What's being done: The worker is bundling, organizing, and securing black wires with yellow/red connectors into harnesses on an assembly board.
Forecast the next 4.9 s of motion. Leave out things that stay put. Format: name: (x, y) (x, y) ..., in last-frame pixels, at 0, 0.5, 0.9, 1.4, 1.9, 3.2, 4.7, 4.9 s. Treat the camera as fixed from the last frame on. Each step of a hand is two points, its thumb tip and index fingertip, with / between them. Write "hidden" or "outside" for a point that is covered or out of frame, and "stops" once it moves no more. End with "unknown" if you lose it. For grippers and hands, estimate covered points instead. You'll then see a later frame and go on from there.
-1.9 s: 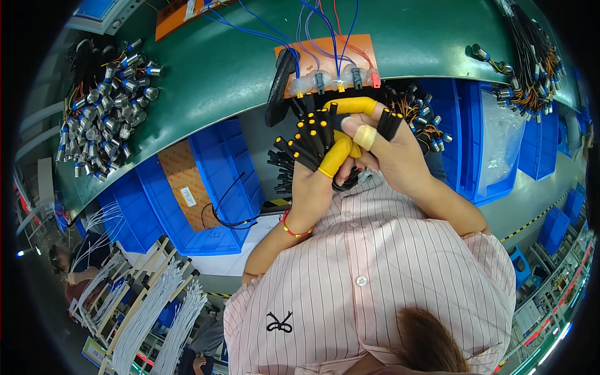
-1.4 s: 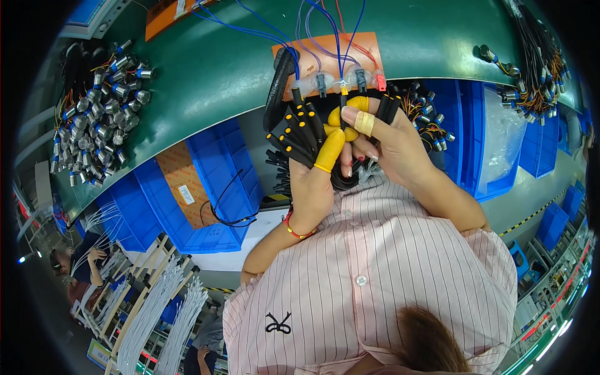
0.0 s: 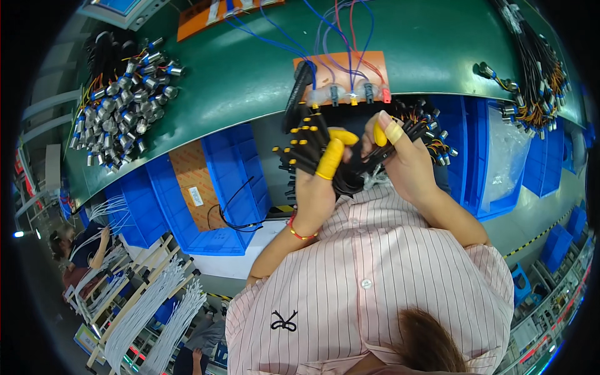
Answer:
bundle of black cables with yellow connectors: (307, 146) (314, 143) (319, 138) (316, 137) (321, 137) (320, 127) (319, 152) (314, 154)
small bunch of black cables: (412, 129) (397, 127) (400, 124) (395, 123) (393, 126) (394, 110) hidden hidden
left hand: (339, 144)/(352, 140) (347, 150)/(352, 135) (351, 144)/(359, 142) (349, 146)/(350, 133) (354, 149)/(352, 137) (351, 138)/(357, 132) (352, 153)/(358, 149) (349, 158)/(354, 154)
right hand: (383, 119)/(370, 135) (356, 128)/(351, 137) (360, 123)/(357, 133) (356, 124)/(348, 130) (354, 126)/(350, 137) (359, 111)/(353, 125) (363, 131)/(357, 134) (357, 125)/(351, 137)

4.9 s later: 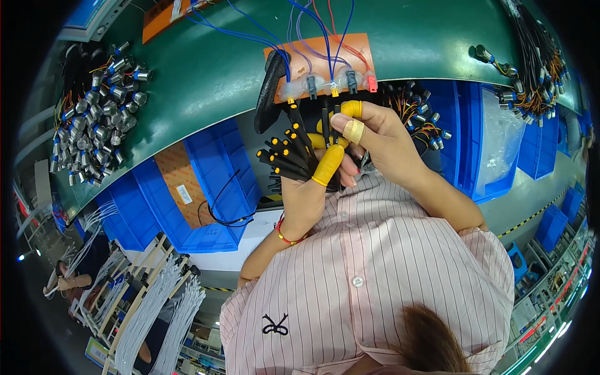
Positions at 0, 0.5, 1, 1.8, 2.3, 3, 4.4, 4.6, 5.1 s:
bundle of black cables with yellow connectors: (294, 152) (297, 140) (304, 131) (295, 149) (300, 134) (297, 132) (288, 148) (298, 143) (298, 145)
small bunch of black cables: (337, 113) (335, 103) (331, 109) (371, 112) (384, 113) (380, 107) (400, 110) (389, 122) (383, 114)
left hand: (333, 154)/(339, 148) (336, 145)/(339, 136) (341, 136)/(347, 130) (324, 144)/(338, 138) (330, 138)/(344, 127) (332, 140)/(339, 128) (317, 141)/(332, 134) (326, 145)/(340, 147) (334, 144)/(341, 137)
right hand: (339, 119)/(333, 132) (342, 109)/(332, 124) (345, 95)/(344, 125) (374, 113)/(359, 128) (344, 116)/(335, 132) (338, 113)/(334, 130) (373, 99)/(355, 116) (354, 114)/(344, 124) (347, 115)/(337, 132)

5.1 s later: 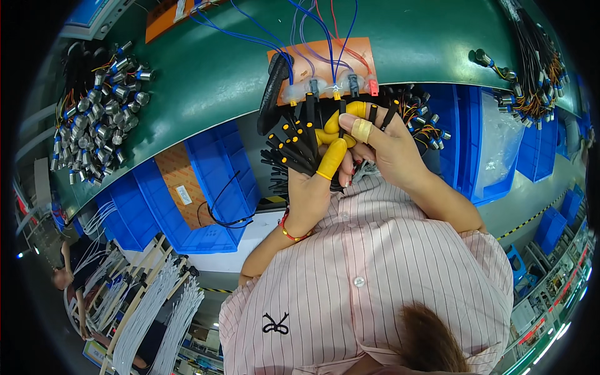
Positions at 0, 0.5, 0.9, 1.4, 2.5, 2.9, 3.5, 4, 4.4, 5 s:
bundle of black cables with yellow connectors: (300, 146) (301, 145) (306, 133) (305, 127) (315, 148) (304, 152) (304, 133) (305, 125) (312, 151) (297, 170)
small bunch of black cables: (384, 116) (382, 112) (379, 103) (377, 105) (391, 122) (381, 117) (384, 112) (384, 105) (387, 128) hidden
left hand: (335, 145)/(342, 139) (339, 148)/(340, 143) (342, 139)/(342, 129) (340, 136)/(349, 145) (344, 150)/(353, 153) (336, 148)/(347, 148) (336, 133)/(348, 143) (338, 127)/(354, 139) (343, 152)/(351, 157) (321, 159)/(339, 155)
right hand: (349, 117)/(338, 133) (349, 112)/(340, 130) (347, 103)/(341, 126) (343, 107)/(337, 125) (353, 115)/(337, 115) (342, 120)/(332, 132) (346, 117)/(337, 126) (346, 111)/(341, 122) (345, 125)/(341, 140) (298, 133)/(317, 127)

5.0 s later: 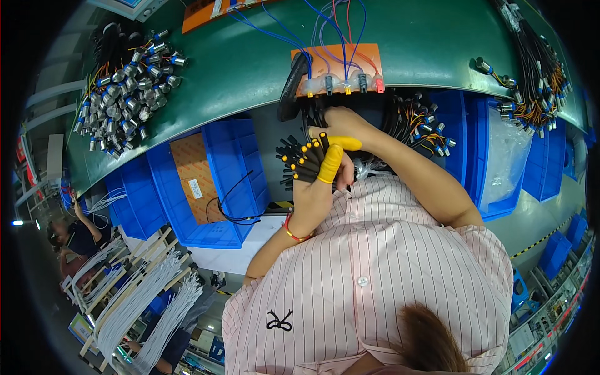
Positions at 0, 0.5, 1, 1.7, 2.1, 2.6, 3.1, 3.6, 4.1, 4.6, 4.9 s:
bundle of black cables with yellow connectors: (308, 159) (308, 133) (315, 128) (317, 125) (316, 120) (323, 155) (323, 135) (313, 133) (317, 129) (318, 119) (314, 121)
black cable with yellow connector: hidden (342, 117) (348, 105) (348, 101) (348, 100) (368, 120) hidden hidden hidden hidden hidden
black cable with yellow connector: hidden hidden hidden hidden hidden hidden (342, 116) (351, 106) (350, 106) (349, 102) (348, 98)
left hand: (331, 149)/(348, 149) (332, 132)/(345, 125) (342, 132)/(351, 129) (345, 131)/(352, 126) (346, 125)/(356, 126) (351, 149)/(359, 142) (348, 142)/(354, 137) (343, 136)/(352, 137) (349, 140)/(356, 125) (349, 125)/(356, 125) (346, 129)/(355, 131)
right hand: (313, 133)/(330, 130) (347, 126)/(338, 128) (346, 112)/(345, 130) (350, 108)/(348, 129) (349, 107)/(344, 122) (368, 118)/(361, 136) (349, 132)/(343, 125) (358, 116)/(344, 123) (360, 115)/(344, 123) (361, 103)/(342, 115) (349, 101)/(338, 119)

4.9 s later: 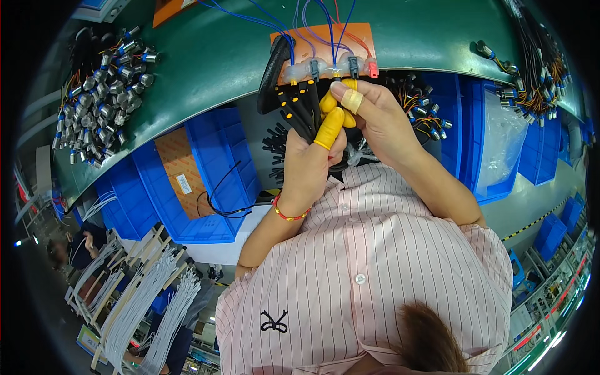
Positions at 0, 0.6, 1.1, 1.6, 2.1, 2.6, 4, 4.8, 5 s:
bundle of black cables with yellow connectors: (300, 111) (308, 121) (295, 118) (301, 113) (297, 110) (290, 131) (297, 109) (304, 127) (326, 136)
black cable with yellow connector: hidden (330, 106) (338, 92) (339, 90) (338, 85) (367, 95) hidden hidden hidden
left hand: (336, 118)/(345, 119) (332, 126)/(348, 122) (331, 124)/(337, 108) (338, 120)/(342, 114) (330, 113)/(343, 117) (323, 126)/(335, 117) (336, 117)/(343, 106) (330, 124)/(345, 124) (351, 138)/(359, 142)
right hand: (338, 87)/(327, 107) (347, 115)/(335, 109) (345, 100)/(327, 112) (350, 94)/(330, 109) (340, 91)/(326, 106) (376, 91)/(362, 99) (344, 95)/(327, 106) (360, 109)/(345, 96) (345, 114)/(332, 109)

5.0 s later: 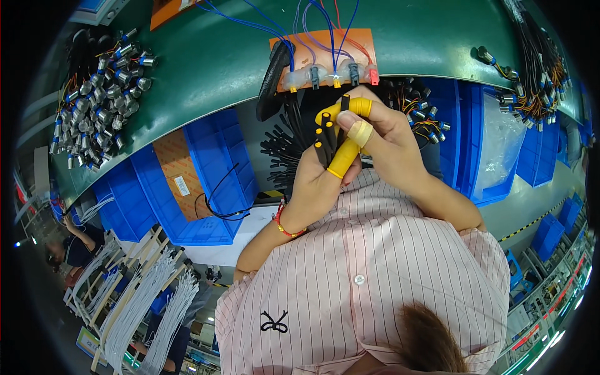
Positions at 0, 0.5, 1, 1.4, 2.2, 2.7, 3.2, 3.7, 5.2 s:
bundle of black cables with yellow connectors: (324, 142) (300, 136) (302, 137) (302, 134) (302, 119) (278, 144) (305, 149) (297, 134) (307, 123)
black cable with yellow connector: (344, 105) (337, 97) (338, 97) (339, 96) (337, 90) (358, 100) hidden hidden hidden
black cable with yellow connector: hidden hidden hidden hidden hidden hidden (340, 110) (337, 97) (339, 96)
left hand: (350, 145)/(358, 148) (335, 135)/(346, 137) (338, 133)/(347, 133) (338, 131)/(348, 131) (338, 122)/(347, 130) (317, 130)/(334, 126) (339, 140)/(347, 150) (333, 131)/(343, 131) (343, 124)/(354, 125)
right hand: (344, 122)/(331, 115) (339, 105)/(324, 114) (344, 101)/(325, 113) (347, 98)/(328, 113) (342, 95)/(321, 108) (385, 88)/(366, 93) (339, 124)/(330, 128) (339, 106)/(325, 112) (350, 96)/(327, 98)

